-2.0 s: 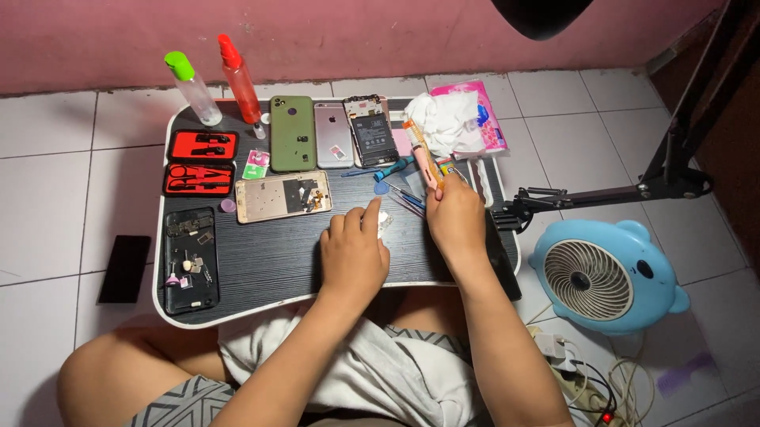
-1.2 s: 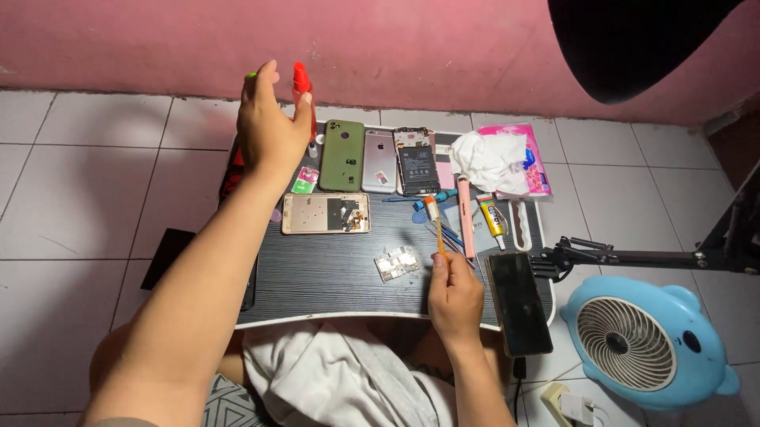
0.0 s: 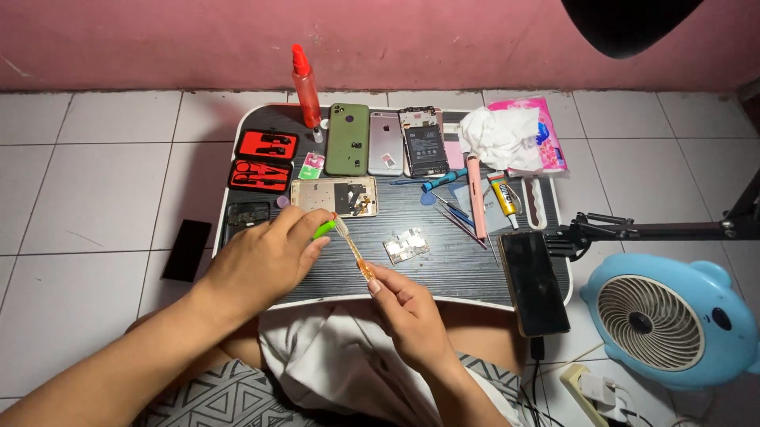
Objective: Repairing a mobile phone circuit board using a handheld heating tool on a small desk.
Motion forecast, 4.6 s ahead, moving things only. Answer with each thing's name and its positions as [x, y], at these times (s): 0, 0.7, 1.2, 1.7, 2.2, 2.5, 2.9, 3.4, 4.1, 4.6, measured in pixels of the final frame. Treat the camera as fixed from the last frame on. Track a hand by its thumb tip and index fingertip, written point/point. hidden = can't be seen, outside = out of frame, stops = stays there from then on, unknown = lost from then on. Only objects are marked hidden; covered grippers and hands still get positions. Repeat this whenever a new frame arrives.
orange toothbrush: [357, 255] [352, 264] [396, 244] [452, 253] [453, 253] [457, 244] [405, 217] [446, 256] [426, 269] [415, 266]
clear spray bottle with green cap: [311, 235] [307, 235] [288, 193] [262, 86] [267, 95] [276, 96] stops
left hand: [320, 241]/[324, 212] [313, 243]/[319, 216] [291, 196]/[300, 173] [264, 82]/[238, 37] [268, 90]/[229, 49] [326, 161]/[325, 151] [335, 238]/[341, 224] [365, 204]/[418, 196] [367, 204]/[427, 204] [363, 207]/[424, 205]
right hand: [373, 286]/[356, 267] [375, 298]/[357, 282] [411, 280]/[397, 261] [457, 293]/[450, 274] [457, 291]/[450, 272] [458, 278]/[456, 290] [392, 265]/[418, 260] [464, 290]/[458, 289] [444, 310]/[440, 278] [427, 305]/[420, 270]

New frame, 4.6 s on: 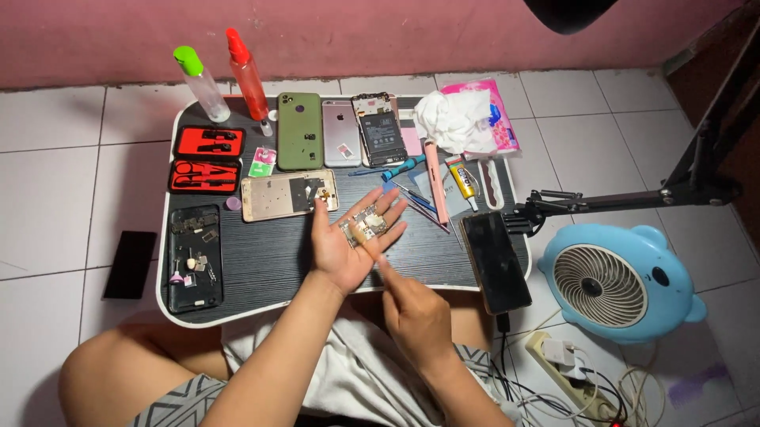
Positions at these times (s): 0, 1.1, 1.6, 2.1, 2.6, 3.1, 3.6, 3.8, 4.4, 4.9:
orange toothbrush: [375, 253] [364, 253] [384, 241] [408, 234] [406, 243] [384, 250] [380, 254] [401, 242] [375, 249] [402, 235]
right hand: [391, 290]/[381, 256] [383, 282]/[369, 257] [400, 276]/[388, 250] [419, 261]/[417, 238] [416, 271]/[415, 245] [401, 287]/[395, 257] [397, 293]/[387, 260] [414, 271]/[412, 244] [387, 271]/[379, 251] [415, 266]/[408, 242]

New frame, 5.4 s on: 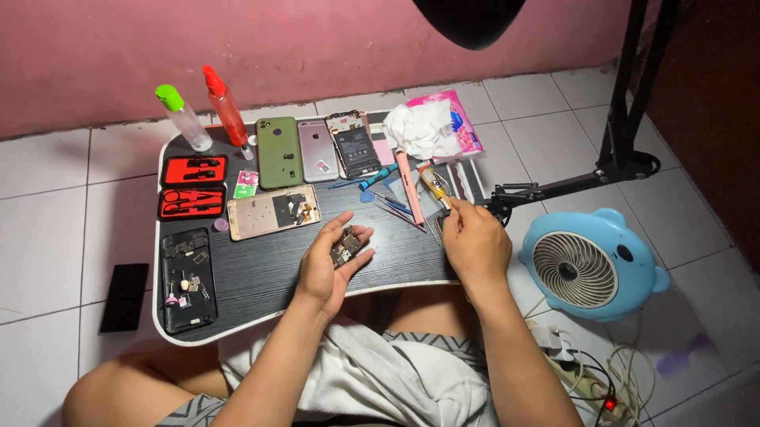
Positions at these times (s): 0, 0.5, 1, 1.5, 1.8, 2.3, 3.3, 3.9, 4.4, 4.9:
orange toothbrush: [442, 196] [425, 183] [433, 201] stops
pink pen-shaped rotary tool: [410, 187] [410, 187] [410, 187] [410, 187] [408, 167] [361, 265] [331, 325] [354, 297] [346, 289] [361, 311]
left hand: [338, 231]/[350, 213] [350, 239]/[342, 214] [349, 243]/[348, 222] [287, 381]/[281, 362] [231, 407]/[240, 383] [299, 338]/[322, 314] [329, 351]/[330, 318] [362, 311]/[357, 294] [345, 306]/[335, 277] [345, 289]/[367, 336]
right hand: [455, 214]/[451, 204] [430, 202]/[431, 190] [456, 267]/[493, 232] [425, 216]/[441, 204] [407, 182]/[426, 184] [364, 289]/[361, 281] [333, 295]/[366, 317] [363, 260]/[381, 288] [353, 262]/[357, 288] [361, 276]/[381, 292]

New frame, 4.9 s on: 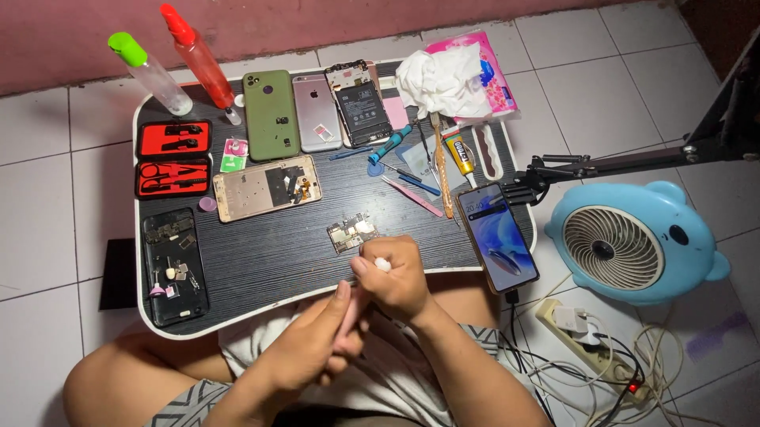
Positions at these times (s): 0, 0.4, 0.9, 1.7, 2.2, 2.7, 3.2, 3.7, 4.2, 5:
pink pen-shaped rotary tool: [357, 304] [349, 288] [294, 305] [162, 382] outside outside [91, 370] [128, 318] [79, 338] [107, 322]
left hand: [339, 279]/[364, 327] [351, 309]/[359, 291] [293, 326]/[295, 278] [189, 367]/[191, 349] [115, 422]/[147, 391] [99, 424]/[124, 396] [125, 354]/[106, 331] [134, 313]/[144, 295] [111, 318]/[110, 306] [132, 310]/[127, 297]
right hand: [356, 267]/[379, 284] [344, 264]/[369, 285] [326, 286]/[322, 283] [254, 268]/[253, 258] [147, 290]/[159, 278] [152, 294]/[158, 291] [168, 289]/[154, 283] [209, 285]/[202, 279] [205, 278]/[200, 274] [206, 278]/[202, 274]

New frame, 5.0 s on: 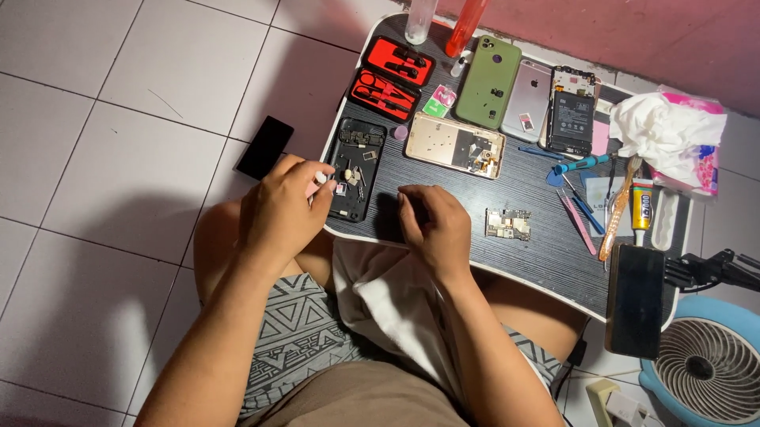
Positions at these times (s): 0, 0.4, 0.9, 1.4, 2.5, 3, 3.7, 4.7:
pink pen-shaped rotary tool: [312, 187] [324, 175] [291, 191] [299, 214] [460, 258] [476, 250] [476, 249] [470, 243]
small metal grinding bit: hidden hidden hidden hidden [479, 229] [495, 227] [496, 229] [494, 222]
left hand: [327, 188]/[329, 176] [340, 176]/[326, 175] [314, 187]/[310, 180] [314, 220]/[321, 192] [474, 263]/[483, 232] [490, 258]/[494, 228] [496, 248]/[497, 241] [487, 242]/[485, 234]
right hand: [403, 196]/[401, 190] [397, 199]/[397, 191] [396, 196]/[396, 190] [354, 145]/[358, 144] [494, 228]/[499, 209] [500, 235]/[514, 228] [495, 228]/[502, 223] [515, 227]/[506, 202]

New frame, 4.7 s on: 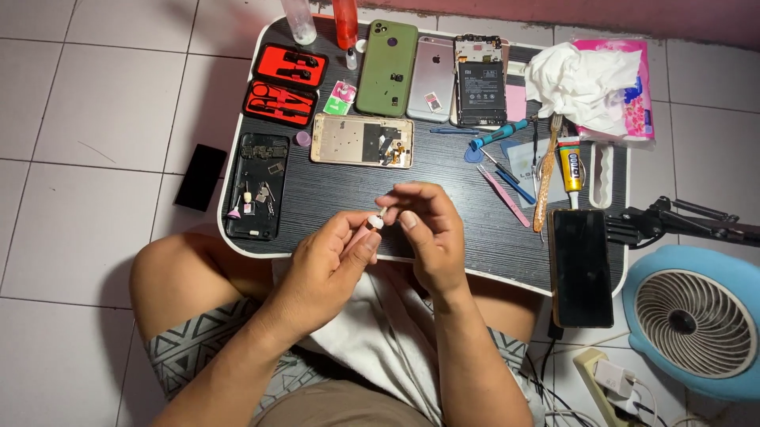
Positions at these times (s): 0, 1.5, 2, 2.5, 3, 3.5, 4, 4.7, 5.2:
pink pen-shaped rotary tool: [360, 240] [379, 234] [354, 276] [360, 272] [372, 274] [393, 284] [405, 290] [408, 280] [521, 298]
small metal grinding bit: [382, 212] hidden [359, 208] [342, 201] [334, 221] [348, 238] [379, 251] [383, 234] hidden
left hand: [373, 235]/[379, 226] [392, 247]/[389, 172] [351, 220]/[375, 220] [344, 226]/[365, 211] [373, 273]/[376, 244] [384, 283]/[398, 271] [408, 305]/[415, 284] [406, 287]/[415, 262] [472, 269]/[483, 271]
right hand: [404, 213]/[396, 187] [409, 218]/[411, 247] [353, 353]/[350, 336] [358, 353]/[374, 321] [398, 316]/[402, 303] [402, 306]/[401, 309] [413, 306]/[399, 316] [419, 303]/[403, 298] [523, 282]/[530, 248]

